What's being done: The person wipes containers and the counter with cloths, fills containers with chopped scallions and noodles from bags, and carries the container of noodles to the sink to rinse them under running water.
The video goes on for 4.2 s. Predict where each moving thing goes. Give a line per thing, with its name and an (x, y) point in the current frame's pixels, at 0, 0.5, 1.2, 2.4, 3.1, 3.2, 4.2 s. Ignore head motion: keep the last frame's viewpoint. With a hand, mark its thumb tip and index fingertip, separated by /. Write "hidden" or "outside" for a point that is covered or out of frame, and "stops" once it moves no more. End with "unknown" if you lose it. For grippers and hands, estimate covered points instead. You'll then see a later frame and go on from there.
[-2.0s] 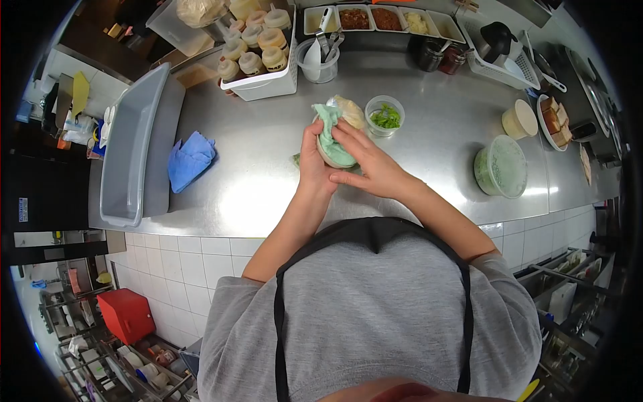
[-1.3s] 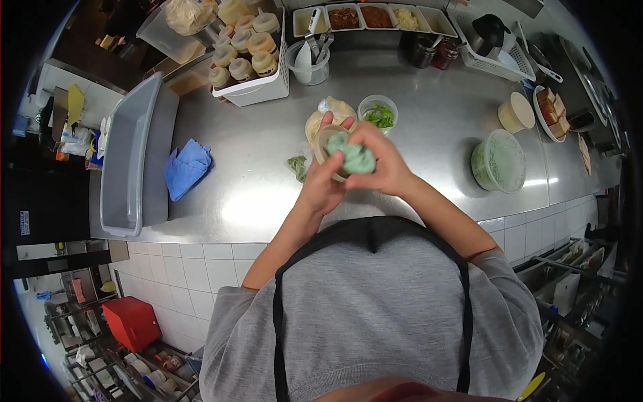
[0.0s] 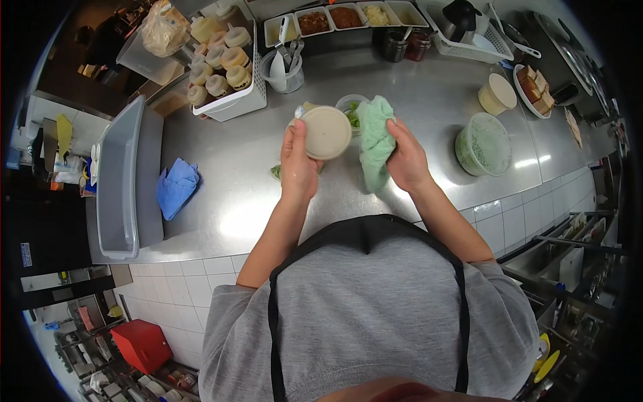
light green cloth: (375, 141) (377, 163) (395, 159) (404, 141) (391, 111) (401, 97) (395, 121)
round beige lid: (325, 133) (306, 106) (370, 65) stops
small clear cup of greens: (353, 112) (353, 112) (386, 67) (368, 50) stops
left hand: (296, 121)/(309, 122) (285, 102)/(296, 96) (350, 85)/(344, 62) (403, 151)/(392, 130) (362, 87)/(358, 74) (363, 107)/(365, 92) (343, 109)/(341, 108)
right hand: (389, 121)/(368, 115) (376, 166)/(371, 155) (406, 67)/(403, 55) (428, 162)/(431, 144) (433, 104)/(440, 90) (440, 114)/(447, 98) (447, 111)/(450, 109)

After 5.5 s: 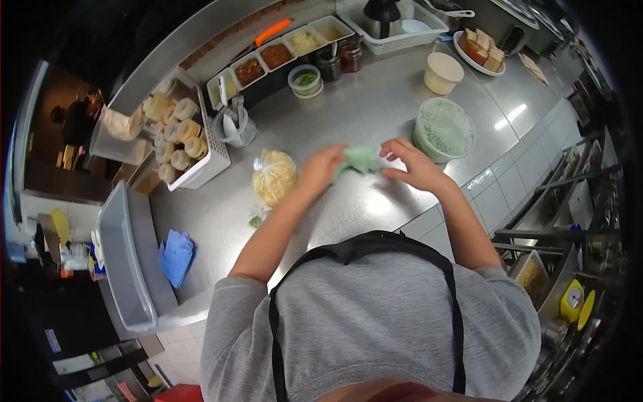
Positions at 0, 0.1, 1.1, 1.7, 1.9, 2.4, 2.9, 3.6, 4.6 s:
light green cloth: (359, 160) (330, 123) (275, 108) stops
pale peach cloth: (533, 68) (533, 68) (533, 67) (532, 73) (522, 109) (424, 213) (335, 113) (532, 172) (481, 136)
left hand: (343, 159)/(344, 149) (312, 124)/(314, 114) (311, 140)/(305, 127) (315, 163)/(309, 154) (324, 161)/(317, 152) (247, 303)/(237, 298) (263, 322)/(254, 317) (342, 223)/(339, 214) (404, 154)/(399, 145)
right hand: (387, 173)/(385, 157) (399, 184)/(398, 167) (532, 75)/(538, 65) (526, 85)/(530, 84) (515, 125)/(515, 122) (413, 242)/(405, 232) (313, 130)/(315, 108) (540, 157)/(539, 153) (505, 57)/(500, 51)

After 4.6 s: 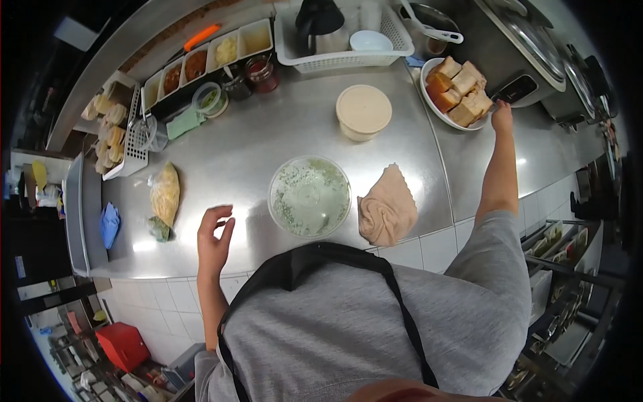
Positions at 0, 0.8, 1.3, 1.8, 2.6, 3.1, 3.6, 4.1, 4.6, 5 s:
large clear tub of chopped scallions: (309, 198) (269, 232) (238, 245) (251, 228) (239, 226) (245, 220) (245, 220) (245, 220) (244, 217) (224, 218)
large clear round lid: (309, 197) (262, 234) (214, 256) (231, 235) (218, 192) (304, 170) stops
white rectangular container: (152, 91) (152, 91) (152, 91) (152, 91) (152, 91) (152, 91) (152, 91) (155, 85) (176, 167) (177, 191)
white-handled spoon: (142, 103) (142, 103) (142, 103) (142, 103) (142, 103) (142, 103) (135, 89) (129, 103) (124, 119) (124, 119)
left hand: (233, 220)/(231, 210) (198, 187)/(231, 176) (194, 204)/(229, 202) (197, 208)/(226, 205) (184, 204)/(214, 196) (154, 123)/(145, 112) (143, 93)/(140, 88) (148, 95)/(147, 84) (185, 189)/(184, 178) (169, 237)/(160, 205)
right hand: (498, 109)/(496, 99) (248, 207)/(248, 192) (188, 235)/(195, 224) (235, 208)/(243, 203) (231, 183)/(242, 181) (295, 204)/(301, 196) (295, 212)/(299, 207) (294, 211)/(299, 207) (249, 218)/(256, 201) (231, 211)/(223, 198)

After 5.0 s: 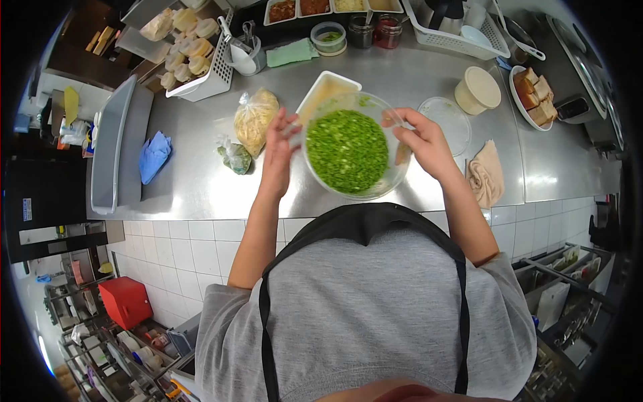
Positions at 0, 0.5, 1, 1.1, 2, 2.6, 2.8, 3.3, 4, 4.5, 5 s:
large clear tub of chopped scallions: (353, 147) (252, 150) (280, 116) (284, 111) (287, 102) (289, 98) (289, 94) (294, 94) (296, 93) (292, 93) (297, 96)
white rectangular container: (328, 95) (325, 104) (348, 119) stops
left hand: (301, 146)/(284, 112) (213, 169)/(239, 138) (231, 128)/(258, 104) (237, 118)/(264, 97) (242, 101)/(268, 86) (250, 96)/(270, 81) (250, 93)/(273, 78) (255, 93)/(278, 78) (256, 91)/(278, 77) (248, 95)/(272, 79) (257, 95)/(280, 81)
right hand: (397, 131)/(386, 117) (323, 140)/(318, 124) (363, 144)/(358, 133) (349, 122)/(340, 109) (313, 96)/(289, 96) (330, 100)/(309, 101) (328, 101)/(307, 102) (334, 104)/(316, 108) (337, 107)/(320, 113) (353, 97)/(343, 100) (330, 108)/(311, 112)

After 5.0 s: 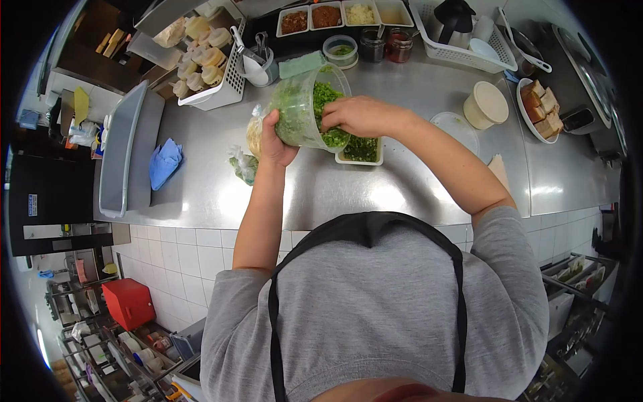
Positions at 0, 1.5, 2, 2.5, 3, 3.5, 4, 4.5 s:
large clear tub of chopped scallions: (309, 110) (300, 123) (373, 129) (284, 94) (434, 167) (435, 157) stops
large clear round lid: (455, 136) (455, 136) (455, 136) (451, 142) (461, 129) (479, 156) (440, 154) (447, 157)
left hand: (272, 109)/(293, 95) (258, 132)/(297, 107) (314, 135)/(361, 122) (257, 116)/(297, 90) (389, 150)/(417, 156) (397, 142)/(410, 145) (426, 139)/(408, 116) (444, 146)/(439, 110)
right hand: (343, 124)/(324, 128) (284, 110)/(279, 103) (408, 102)/(409, 74) (447, 176)/(452, 163) (471, 149)/(474, 146) (506, 136)/(503, 133) (458, 131)/(459, 124) (472, 132)/(474, 123)

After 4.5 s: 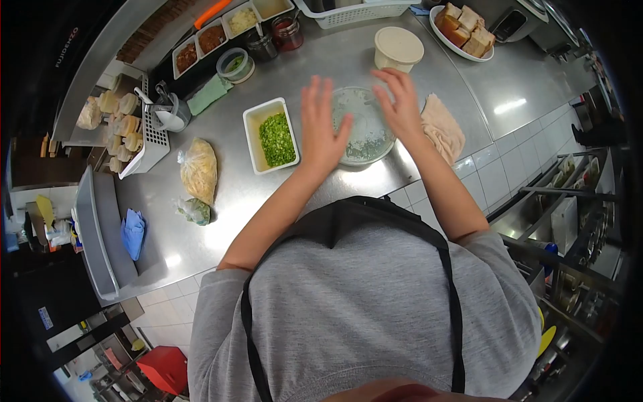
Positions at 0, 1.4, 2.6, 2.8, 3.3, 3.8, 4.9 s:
pale peach cloth: (442, 129) (359, 112) (445, 120) stops
large clear tub of chopped scallions: (358, 130) (252, 96) (354, 100) stops
large clear round lid: (358, 125) (242, 99) (355, 95) stops
small plastic bag of greens: (194, 210) (194, 210) (191, 218) (186, 225) (250, 210) (282, 224) (292, 215)
left hand: (351, 115)/(329, 82) (200, 116)/(207, 108) (192, 215)/(173, 214) (181, 229)/(176, 214) (242, 204)/(233, 192) (274, 206)/(252, 188) (281, 202)/(279, 195)
right hand: (378, 87)/(377, 76) (326, 126)/(312, 122) (325, 149)/(313, 137) (289, 180)/(279, 168) (261, 205)/(245, 189) (277, 205)/(270, 195) (289, 207)/(286, 198)

